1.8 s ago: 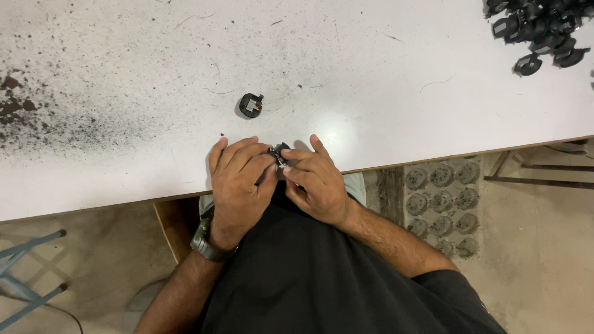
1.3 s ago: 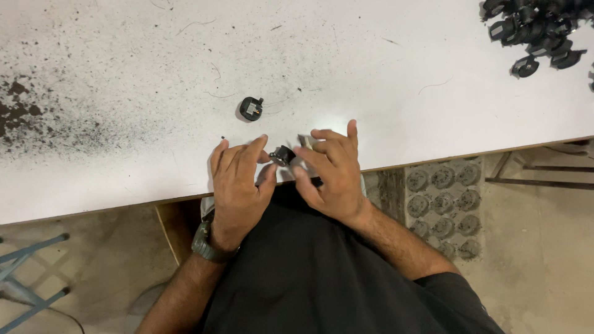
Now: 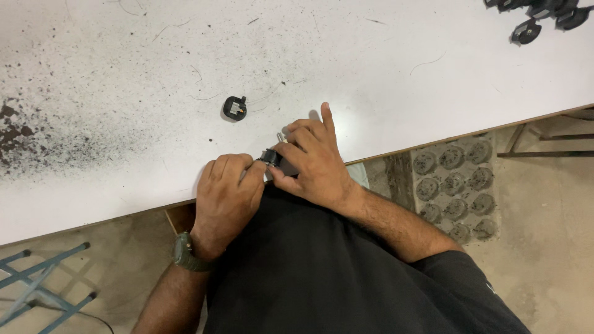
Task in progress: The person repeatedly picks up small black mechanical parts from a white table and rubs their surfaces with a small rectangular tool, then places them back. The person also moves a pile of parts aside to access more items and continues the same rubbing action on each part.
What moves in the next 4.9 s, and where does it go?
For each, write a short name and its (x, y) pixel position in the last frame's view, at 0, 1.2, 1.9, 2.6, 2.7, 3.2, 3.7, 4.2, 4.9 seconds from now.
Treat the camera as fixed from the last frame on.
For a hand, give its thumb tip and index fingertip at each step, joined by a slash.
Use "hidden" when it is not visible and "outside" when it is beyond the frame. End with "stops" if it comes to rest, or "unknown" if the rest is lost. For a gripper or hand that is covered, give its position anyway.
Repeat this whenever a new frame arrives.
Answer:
small black round part: (271, 158) (264, 162) (269, 157) (306, 108) (306, 100) stops
small black round part: (235, 109) (235, 109) (235, 109) (241, 108) (246, 107) (268, 148) stops
small rectangular blade tool: (282, 139) (286, 168) (296, 135) (328, 82) (337, 91) (280, 129) (293, 139) (286, 165) (280, 168)
left hand: (260, 169)/(261, 163) (271, 166)/(266, 163) (281, 169)/(277, 168) (241, 126)/(241, 87) (248, 117)/(246, 97) (270, 166)/(242, 129) (260, 160)/(258, 158) stops
right hand: (272, 172)/(277, 149) (291, 175)/(285, 170) (285, 164)/(286, 143) (312, 119)/(319, 92) (319, 113)/(326, 93) (269, 161)/(272, 135) (284, 161)/(286, 151) (282, 167)/(281, 160) (282, 172)/(281, 170)

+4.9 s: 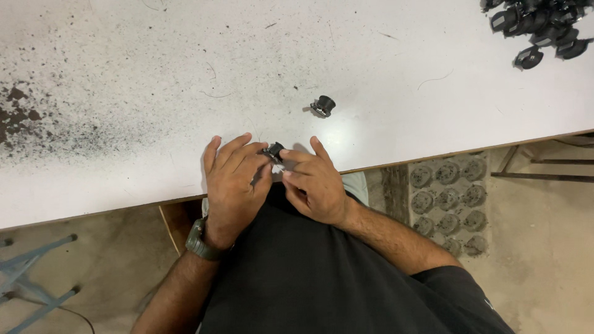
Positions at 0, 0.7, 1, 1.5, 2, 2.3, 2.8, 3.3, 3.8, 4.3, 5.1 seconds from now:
small black round part: (275, 152) (277, 151) (276, 151) (275, 156) (282, 156) (282, 157) (286, 154) (311, 120) (339, 82) stops
small black round part: hidden hidden hidden hidden hidden hidden hidden hidden hidden (254, 127) (271, 153)
small black round part: hidden hidden hidden hidden hidden hidden hidden hidden hidden (236, 128) (235, 103)
small rectangular blade tool: (283, 172) (301, 139) (291, 134) (288, 138) (291, 175) (292, 175) (288, 165) (307, 159) (327, 153) (345, 147) (288, 135)
left hand: (266, 165)/(266, 161) (267, 164)/(258, 147) (260, 159)/(260, 153) (260, 159)/(258, 154) (270, 165)/(265, 164) (270, 165)/(265, 165) (278, 164)/(273, 162) outside (197, 102)/(191, 70) (244, 142)/(218, 120) (277, 161)/(276, 155)
right hand: (284, 176)/(284, 173) (295, 164)/(294, 147) (278, 165)/(284, 144) (276, 170)/(280, 148) (286, 178)/(285, 170) (288, 176)/(287, 170) (289, 169)/(287, 165) (330, 95)/(324, 86) (219, 217)/(208, 212) (346, 155)/(347, 143) (285, 156)/(283, 147)

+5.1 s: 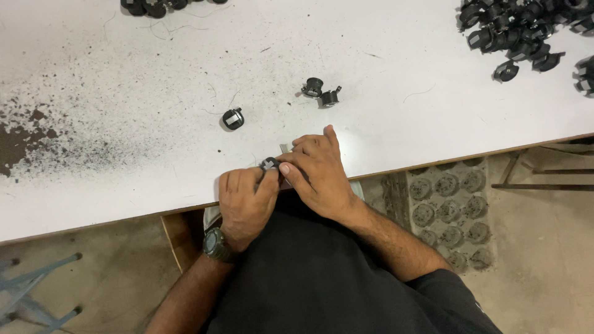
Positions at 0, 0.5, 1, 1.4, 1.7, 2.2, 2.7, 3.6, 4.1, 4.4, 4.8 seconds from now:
small black round part: (269, 166) (274, 164) (272, 164) (270, 173) (274, 172) (275, 172) (274, 173) (276, 171) (270, 180) stops
small rectangular blade tool: (286, 149) (287, 143) (279, 143) (287, 157) (293, 177) (290, 190) (288, 192) (292, 181) (279, 158) stops
left hand: (275, 174)/(275, 168) (270, 185)/(273, 175) (272, 189)/(270, 166) (266, 183)/(263, 176) (269, 183)/(264, 178) (267, 183)/(264, 179) (267, 184)/(264, 181) (264, 186)/(256, 174) (260, 180)/(259, 175) (259, 178)/(259, 174) (255, 183)/(252, 185)
right hand: (283, 169)/(281, 161) (278, 174)/(279, 155) (275, 182)/(275, 154) (276, 187)/(286, 171) (293, 192)/(293, 186) (287, 193)/(286, 187) (283, 194)/(284, 189) (292, 190)/(284, 186) (274, 189)/(273, 168) (272, 190)/(271, 169) (267, 191)/(272, 169)

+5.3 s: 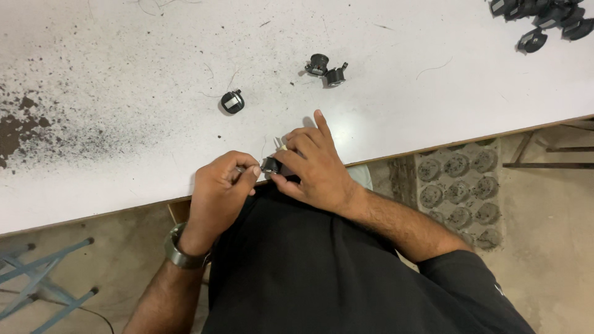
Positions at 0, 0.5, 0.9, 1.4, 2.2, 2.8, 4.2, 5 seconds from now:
small black round part: (271, 166) (276, 161) (277, 161) (278, 159) (281, 156) (281, 157) (312, 86) (312, 86)
small black round part: (232, 102) (232, 102) (232, 102) (232, 102) (232, 102) (232, 102) (264, 160) (275, 156)
small rectangular blade tool: (281, 146) (287, 140) (288, 138) (292, 137) (294, 178) (296, 178) (273, 135) (291, 165)
left hand: (258, 168)/(259, 167) (264, 166)/(262, 166) (263, 165)/(263, 157) (269, 162)/(268, 163) (273, 164)/(272, 163) (274, 164)/(272, 163) (243, 159)/(261, 142) (268, 172)/(263, 167)
right hand: (276, 175)/(277, 155) (281, 174)/(284, 151) (283, 173)/(282, 150) (288, 166)/(286, 151) (291, 178)/(290, 174) (291, 178)/(290, 173) (269, 172)/(271, 147) (290, 177)/(289, 169)

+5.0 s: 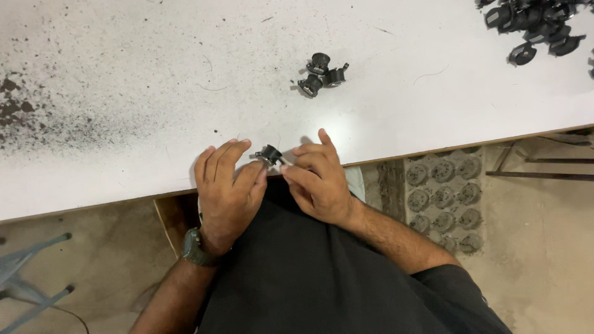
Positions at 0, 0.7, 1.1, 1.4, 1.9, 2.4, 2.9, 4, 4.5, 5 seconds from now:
small black round part: (270, 154) (270, 154) (269, 155) (268, 157) (266, 154) (268, 154) (266, 161) (278, 154) (290, 82) outside
small rectangular blade tool: (285, 164) (282, 171) (284, 175) (279, 172) (273, 166) (280, 134) (274, 138) (281, 165) (259, 63) outside
left hand: (261, 169)/(257, 165) (266, 168)/(264, 167) (260, 168)/(259, 164) (261, 166)/(262, 163) (258, 166)/(260, 160) (251, 163)/(250, 153) (254, 163)/(252, 157) (271, 165)/(267, 163) unknown
right hand: (283, 175)/(283, 168) (278, 176)/(280, 170) (279, 176)/(280, 171) (278, 177)/(279, 175) (277, 171)/(274, 170) (269, 167)/(274, 144) (268, 171)/(269, 150) (284, 169)/(281, 166) (271, 99)/(264, 89) outside

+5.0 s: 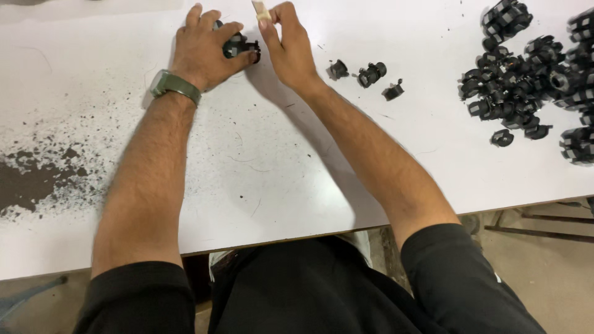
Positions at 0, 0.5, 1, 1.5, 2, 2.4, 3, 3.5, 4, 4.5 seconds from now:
small rectangular blade tool: (261, 11) (253, 137) (350, 155) (298, 187) (303, 185) (303, 224) (296, 224) (298, 227) (292, 223) (308, 187)
bunch of small black parts: (232, 44) (245, 164) (220, 155) (230, 169) stops
small black round part: hidden hidden (274, 162) (279, 204) (286, 201) (288, 204) stops
left hand: (281, 53)/(259, 3) (262, 174)/(261, 137) (274, 180)/(264, 151) (289, 213)/(276, 199) (273, 220)/(267, 213) (284, 226)/(280, 210) (275, 218)/(276, 213) (276, 219)/(275, 214) (277, 220)/(277, 215) (280, 223)/(273, 192)
right hand: outside (240, 129)/(242, 132) (346, 157)/(351, 150) (288, 227)/(291, 199) (286, 214)/(297, 197) (299, 227)/(304, 214) (294, 227)/(292, 218) (294, 228)/(293, 222) (293, 226)/(292, 225) (296, 220)/(302, 198)

